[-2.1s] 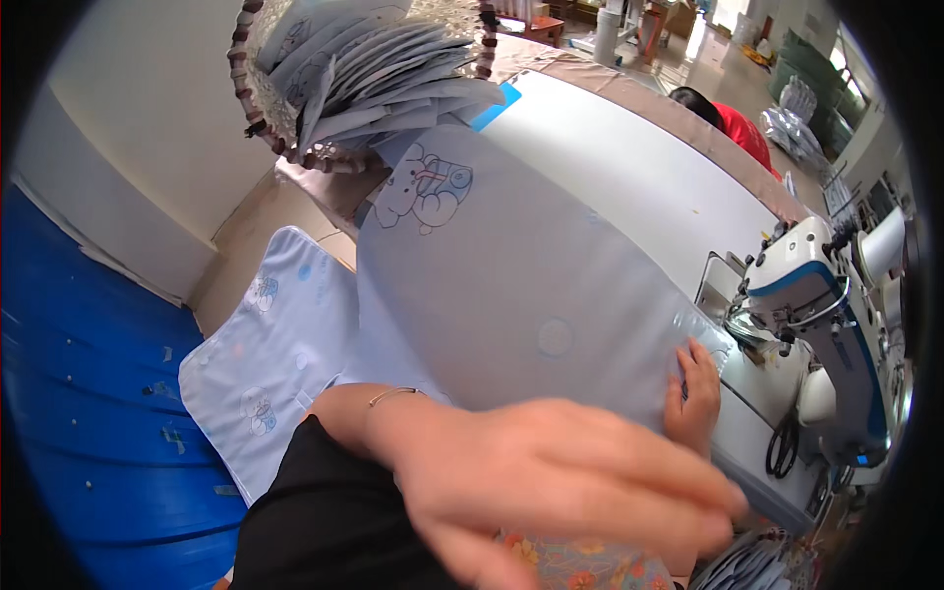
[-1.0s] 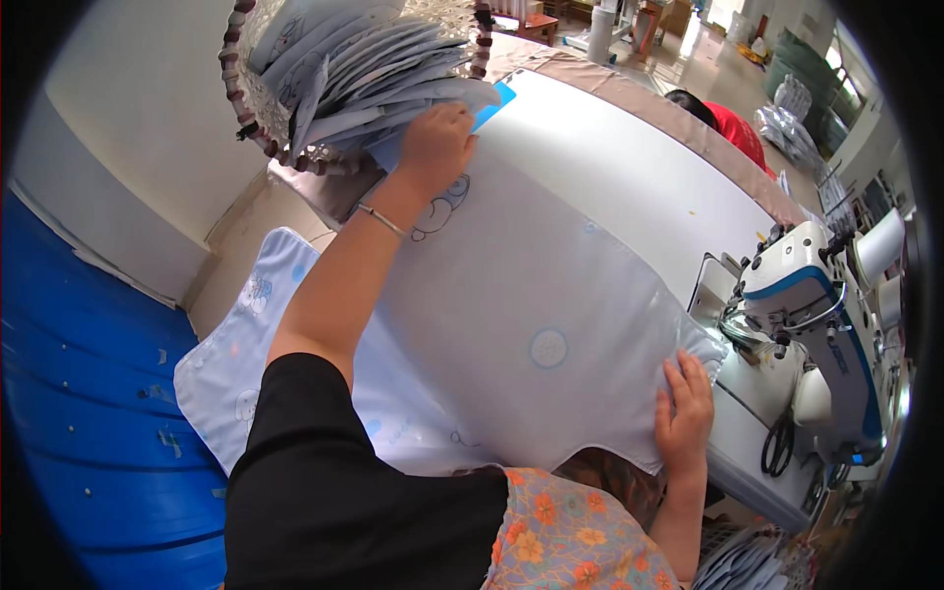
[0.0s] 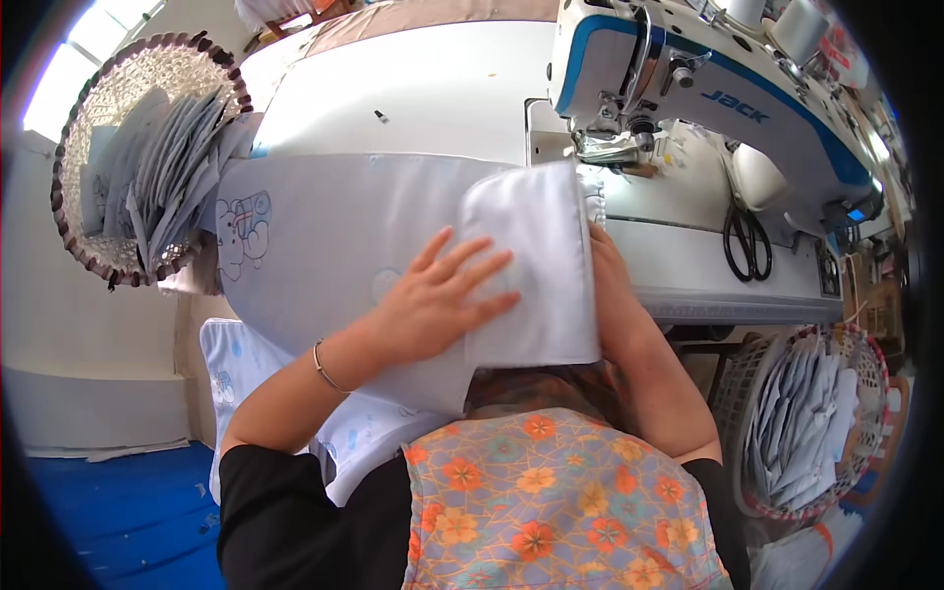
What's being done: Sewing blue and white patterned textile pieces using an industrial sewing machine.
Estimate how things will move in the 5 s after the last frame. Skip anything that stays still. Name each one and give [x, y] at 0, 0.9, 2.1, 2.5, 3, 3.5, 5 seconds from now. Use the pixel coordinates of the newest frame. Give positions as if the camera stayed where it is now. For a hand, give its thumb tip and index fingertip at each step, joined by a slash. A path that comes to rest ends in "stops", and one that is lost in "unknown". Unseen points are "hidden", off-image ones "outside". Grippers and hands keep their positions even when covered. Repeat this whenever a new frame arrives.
large pale blue fabric panel with bear and circle print: [376, 258] [377, 248] [385, 229] [392, 222] [394, 227] [389, 222] [396, 196]
small pale fabric pocket piece with black zipper: [531, 265] [525, 256] [523, 265] [521, 262] [521, 263] [529, 259] [521, 243]
left hand: [468, 304]/[510, 298] [503, 187]/[503, 158] [560, 229]/[586, 211] [567, 218]/[581, 202] [567, 221]/[582, 198] [568, 217]/[582, 185] [565, 210]/[581, 175]
right hand: [557, 246]/[546, 225] [578, 234]/[559, 205] [582, 256]/[582, 237] [583, 248]/[582, 229] [585, 251]/[582, 240] [610, 271]/[594, 246] [601, 245]/[591, 230]

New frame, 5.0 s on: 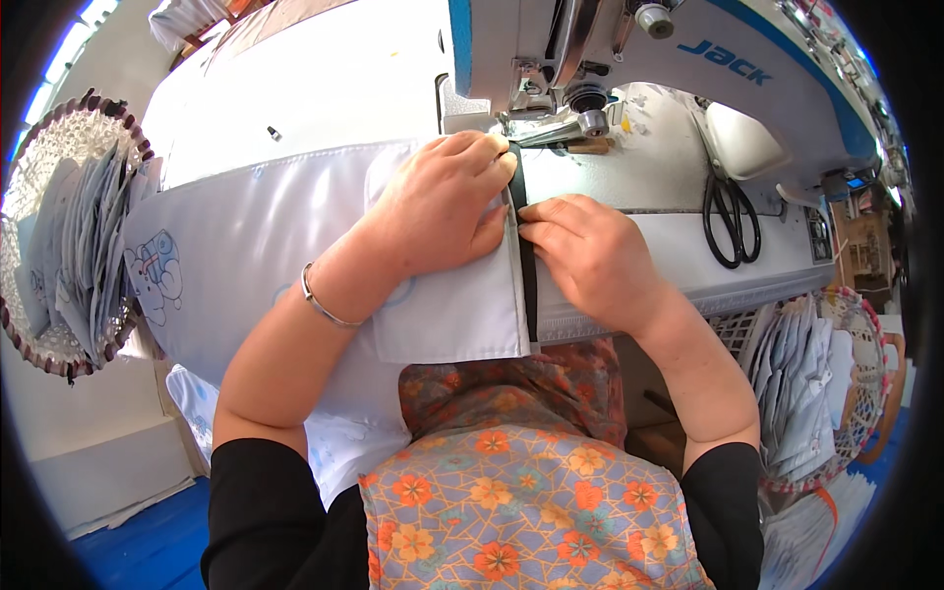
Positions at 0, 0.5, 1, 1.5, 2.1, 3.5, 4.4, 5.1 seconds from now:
large pale blue fabric panel with bear and circle print: [288, 236] [276, 239] [281, 240] [274, 253] [279, 235] [288, 220] [279, 195] [282, 174]
small pale fabric pocket piece with black zipper: [450, 254] [451, 249] [453, 253] [450, 237] [447, 199] [446, 178] [434, 139] [437, 118]
left hand: [497, 208]/[512, 161] [496, 203]/[514, 157] [498, 212]/[510, 167] [487, 214]/[506, 193] [490, 211]/[514, 186] [493, 222]/[516, 192] [490, 187]/[505, 162] [486, 183]/[500, 163]
right hand: [547, 247]/[531, 231] [586, 127]/[583, 116] [603, 130]/[603, 118] [550, 263]/[540, 248] [552, 248]/[537, 226] [538, 280]/[527, 259] [539, 219]/[530, 210] [534, 199]/[520, 188]

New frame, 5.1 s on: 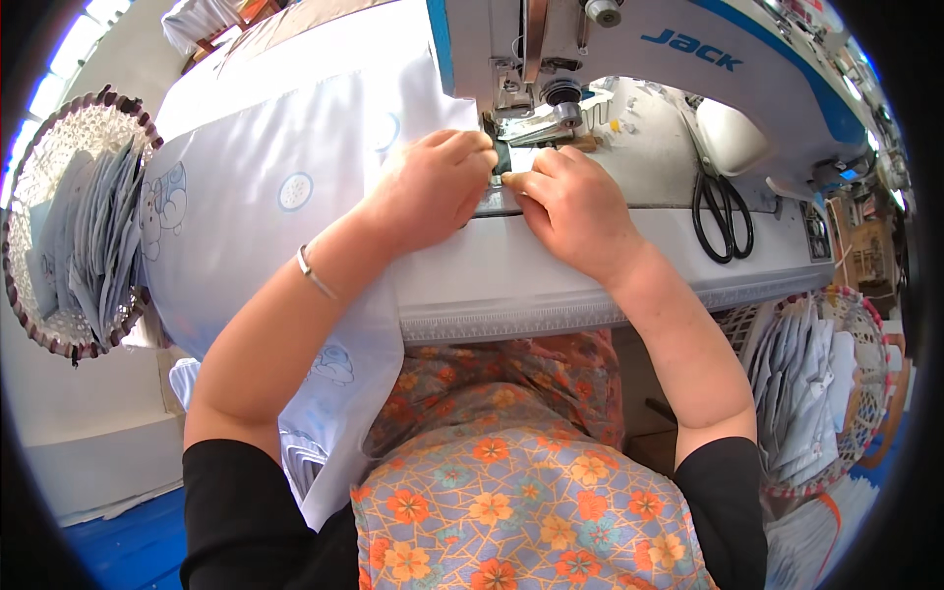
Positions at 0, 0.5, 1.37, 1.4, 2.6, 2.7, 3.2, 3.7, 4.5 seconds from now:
large pale blue fabric panel with bear and circle print: [288, 170] [288, 176] [286, 148] [287, 147] [306, 57] [306, 57] hidden hidden hidden
small pale fabric pocket piece with black zipper: [431, 118] [428, 117] [411, 82] [413, 81] [408, 52] [408, 52] hidden hidden hidden
large pale blue fabric panel with cartoon and lettering: [184, 383] [184, 383] [184, 383] [184, 383] [290, 291] [299, 270] [291, 192] [284, 192] [262, 237]
small zippered pocket piece with bear face: hidden hidden hidden hidden hidden hidden hidden [798, 338] [440, 278]
left hand: [478, 180]/[492, 161] [473, 196]/[496, 172] [461, 150]/[485, 137] [461, 149]/[485, 137] [392, 254]/[372, 191] [375, 213]/[357, 157] [407, 240]/[418, 197] [413, 220]/[421, 182] [425, 188]/[421, 193]
right hand: [525, 195]/[511, 184] [526, 189]/[513, 179] [584, 107]/[584, 96] [585, 107]/[585, 97] [489, 232]/[479, 229] [527, 226]/[517, 213] [440, 317]/[434, 275] [796, 350]/[808, 343] [504, 248]/[507, 193]

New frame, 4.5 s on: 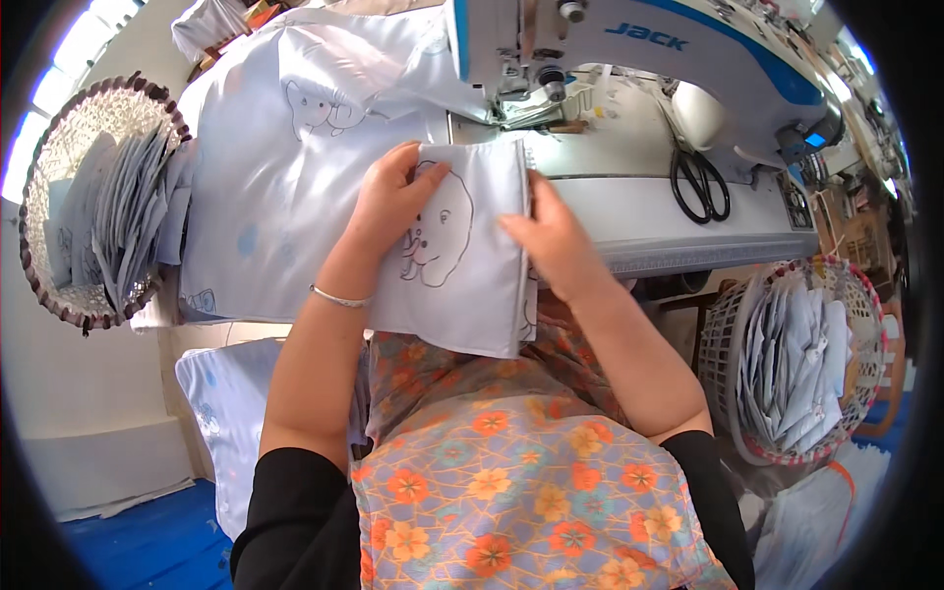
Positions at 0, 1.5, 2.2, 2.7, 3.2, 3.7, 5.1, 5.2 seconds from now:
large pale blue fabric panel with cartoon and lettering: [310, 184] [314, 176] [318, 181] [313, 174] [319, 160] [317, 157] [311, 133] [313, 132]
small zippered pocket piece with bear face: [454, 243] [451, 232] [455, 233] [451, 227] [452, 217] [455, 212] [449, 181] [454, 190]
left hand: [443, 166]/[438, 172] [486, 182]/[502, 154] [508, 183]/[509, 152] [502, 181]/[498, 155] [502, 179]/[502, 153] [504, 171]/[502, 145] [478, 152]/[487, 141] [478, 156]/[488, 146]
right hand: [511, 212]/[512, 171] [510, 215]/[500, 199] [529, 222]/[520, 204] [536, 244]/[517, 227] [537, 239]/[519, 222] [557, 125]/[554, 118] [534, 189]/[519, 173] [535, 187]/[523, 170]

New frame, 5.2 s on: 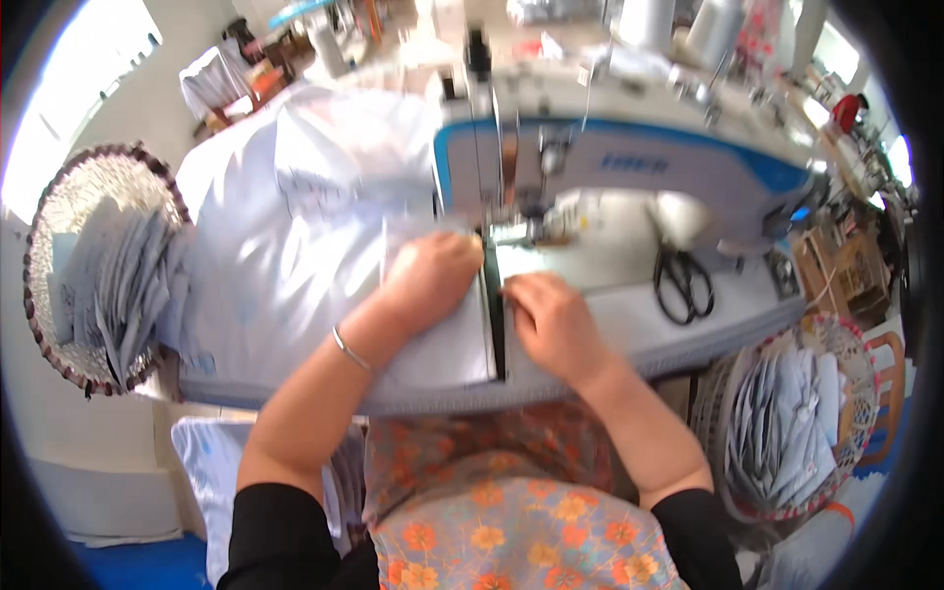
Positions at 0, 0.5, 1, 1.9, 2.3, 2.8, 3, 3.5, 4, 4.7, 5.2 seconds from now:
large pale blue fabric panel with cartoon and lettering: [302, 251] [303, 241] [302, 252] [304, 249] [306, 249] [305, 250] [300, 236] [307, 205] [302, 191] [290, 192] [290, 192]
small zippered pocket piece with bear face: [440, 310] [437, 305] [436, 317] [431, 288] [433, 276] [431, 274] [426, 257] [418, 215] [411, 196] stops
large pale blue fabric panel with blue dot and lettering: [209, 465] [209, 465] [209, 465] [209, 465] [209, 465] [209, 465] [209, 465] [209, 465] [209, 465] [209, 465] [236, 506]
left hand: [462, 273]/[472, 262] [463, 252]/[468, 246] [466, 270]/[483, 253] [459, 266]/[478, 246] [476, 337]/[486, 315] [477, 346]/[489, 327] [471, 327]/[484, 307] [467, 271]/[481, 260] [457, 252]/[477, 241] [472, 399]/[480, 381] [269, 437]/[268, 432]
right hand: [517, 306]/[505, 289] [486, 302]/[479, 269] [482, 316]/[474, 292] [517, 330]/[490, 305] [535, 321]/[508, 310] [523, 336]/[506, 322] [521, 323]/[505, 307] [519, 269]/[502, 256] [555, 218]/[554, 202] [546, 322]/[539, 309] [548, 311]/[541, 300]

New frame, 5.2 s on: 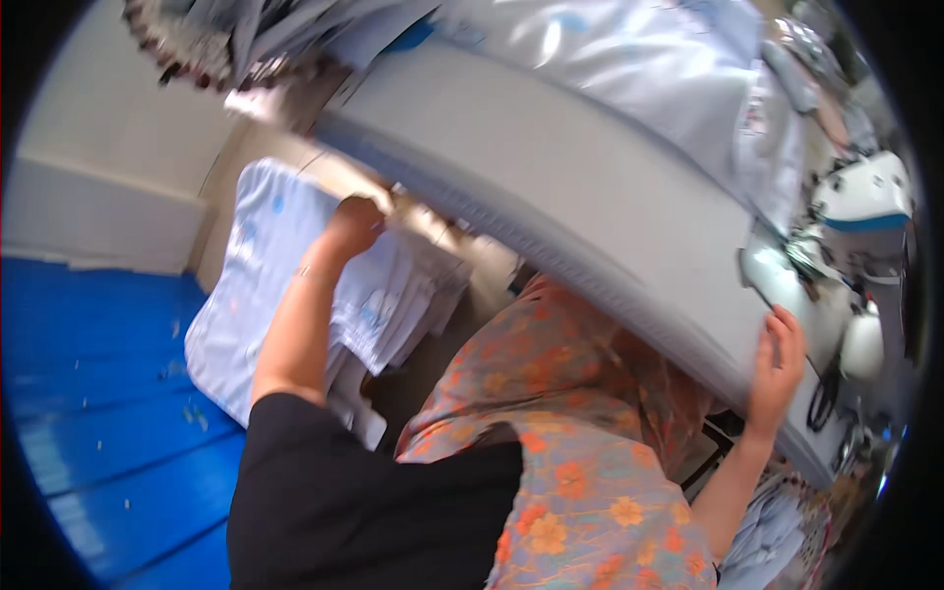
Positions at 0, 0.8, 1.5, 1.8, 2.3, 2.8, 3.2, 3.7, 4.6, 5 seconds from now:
large pale blue fabric panel with blue dot and lettering: [288, 288] [852, 414] [603, 284] [601, 287] [598, 293] [733, 322] [751, 317] [776, 325] [815, 359] [802, 301]
small pale fabric pocket piece with black zipper: hidden hidden outside outside [846, 252] [776, 323] [775, 343] [781, 344] [781, 362] [779, 340]
right hand: [767, 332]/[768, 319] [504, 366]/[521, 278] [710, 334]/[729, 289] unknown

